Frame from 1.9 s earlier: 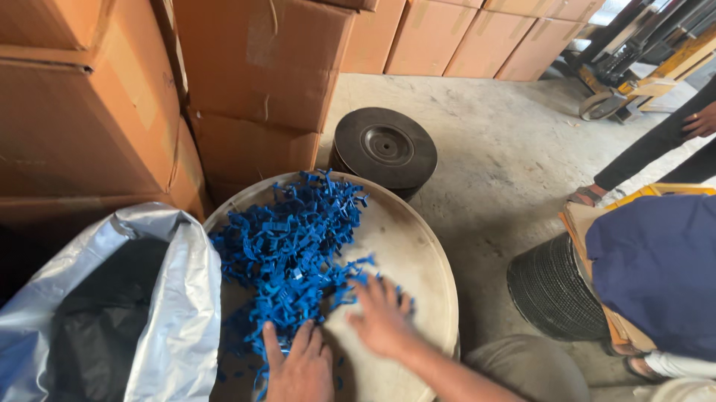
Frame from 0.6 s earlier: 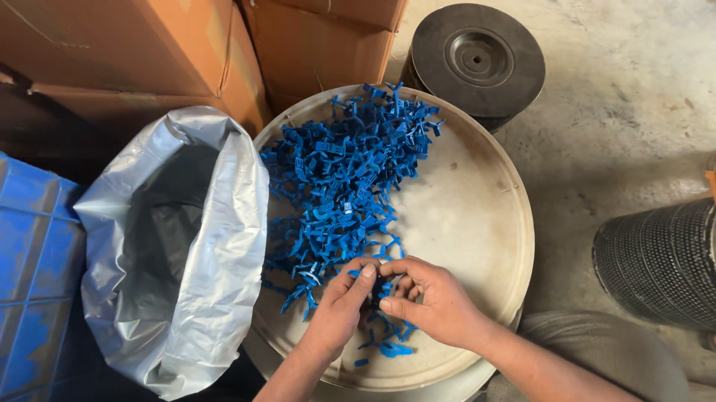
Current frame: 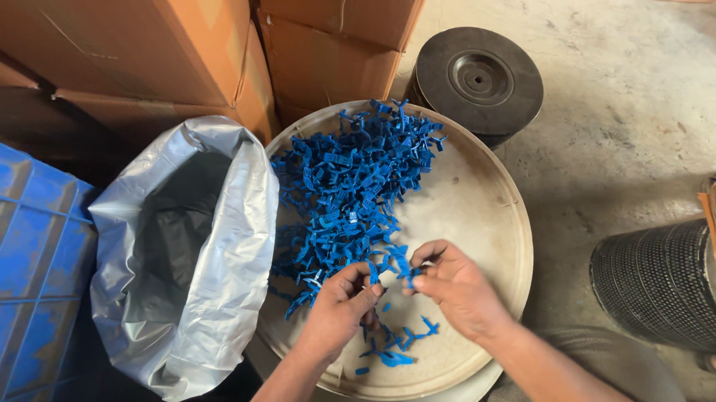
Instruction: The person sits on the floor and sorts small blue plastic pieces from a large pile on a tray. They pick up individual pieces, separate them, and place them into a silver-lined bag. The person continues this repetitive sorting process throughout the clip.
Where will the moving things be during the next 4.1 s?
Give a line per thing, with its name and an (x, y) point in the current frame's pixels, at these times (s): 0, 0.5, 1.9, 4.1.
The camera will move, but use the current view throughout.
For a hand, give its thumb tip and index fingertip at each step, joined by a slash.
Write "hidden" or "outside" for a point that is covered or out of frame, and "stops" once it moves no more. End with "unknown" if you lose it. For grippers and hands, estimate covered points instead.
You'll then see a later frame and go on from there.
small bunch of blue plastic pieces: (375, 275) (380, 274) (351, 293) hidden
left hand: (382, 288)/(382, 278) (387, 293)/(381, 275) (350, 270)/(360, 285) (371, 257)/(370, 255)
right hand: (417, 282)/(418, 258) (395, 302)/(395, 287) (450, 248)/(456, 222) (441, 282)/(434, 279)

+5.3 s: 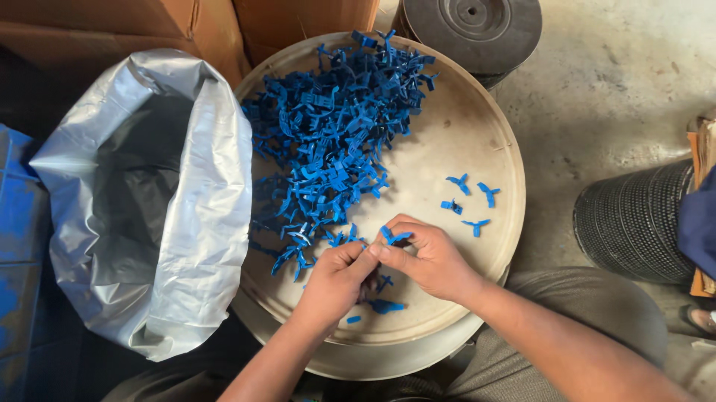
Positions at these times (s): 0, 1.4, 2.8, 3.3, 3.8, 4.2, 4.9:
small bunch of blue plastic pieces: (367, 268) (342, 240) (274, 226) hidden hidden hidden hidden
blue three-pronged plastic piece: (393, 237) (425, 191) (431, 217) stops
blue three-pronged plastic piece: hidden hidden hidden (382, 280) (396, 294) (396, 291) (450, 255)
left hand: (375, 248)/(372, 272) (357, 233)/(358, 235) (260, 226)/(264, 221) (227, 207)/(202, 187) (376, 279)/(374, 282) (372, 285)/(373, 286) (301, 263)/(291, 254)
right hand: (381, 256)/(380, 251) (414, 209)/(417, 206) (369, 259)/(366, 238) (386, 285)/(382, 261) (389, 301)/(384, 270) (385, 293)/(381, 279) (391, 295)/(372, 276)

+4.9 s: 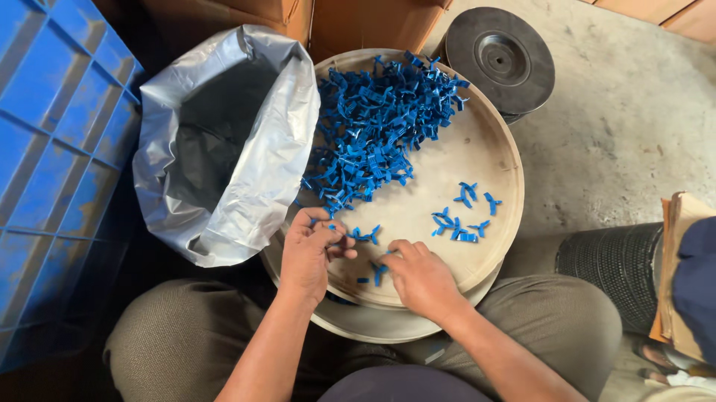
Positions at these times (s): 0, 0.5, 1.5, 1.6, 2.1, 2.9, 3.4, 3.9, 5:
blue three-pronged plastic piece: hidden hidden hidden hidden (396, 247) (387, 255) (396, 262) hidden hidden
left hand: (335, 229)/(328, 220) (309, 211)/(303, 210) (332, 213)/(329, 215) (335, 212)/(330, 214) (345, 223)/(341, 227) (395, 261)/(392, 267) (398, 265)/(385, 274) (358, 225)/(353, 235) (375, 249)/(378, 251)
right hand: (401, 278)/(388, 258) (404, 280)/(400, 267) (397, 194)/(397, 159) (388, 198)/(392, 174) (405, 262)/(406, 252) (398, 269)/(397, 242) (404, 266)/(396, 253) (402, 245)/(412, 239) (388, 279)/(390, 294)

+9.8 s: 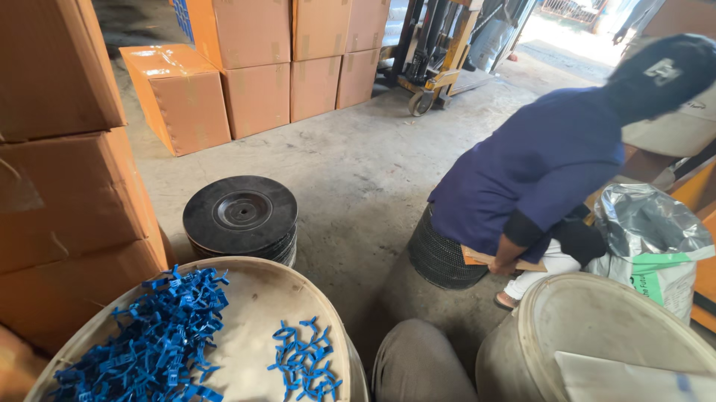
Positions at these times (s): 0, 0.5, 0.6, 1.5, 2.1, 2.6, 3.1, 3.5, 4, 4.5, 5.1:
blue three-pronged plastic piece: hidden hidden hidden outside outside outside outside (295, 375) hidden hidden hidden
blue three-pronged plastic piece: hidden hidden hidden hidden hidden hidden hidden outside outside outside (272, 401)
right hand: outside/(227, 398) outside outside/(254, 401) outside outside outside outside (296, 368)/(293, 355) outside outside (288, 376)/(287, 370)

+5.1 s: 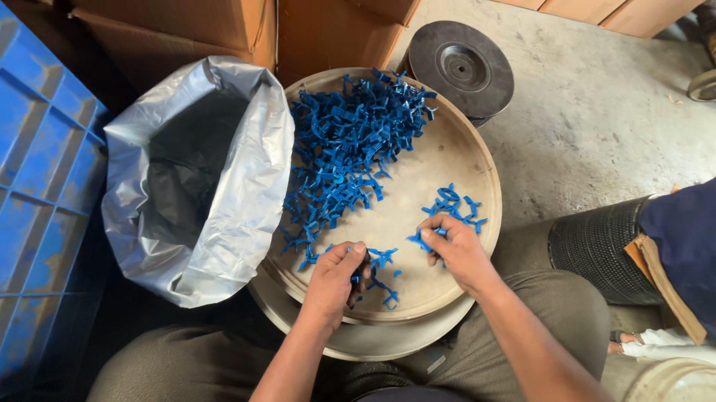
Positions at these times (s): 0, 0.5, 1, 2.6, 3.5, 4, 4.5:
right hand: (426, 233)/(425, 229) (386, 261)/(385, 249) (389, 267)/(395, 252) unknown

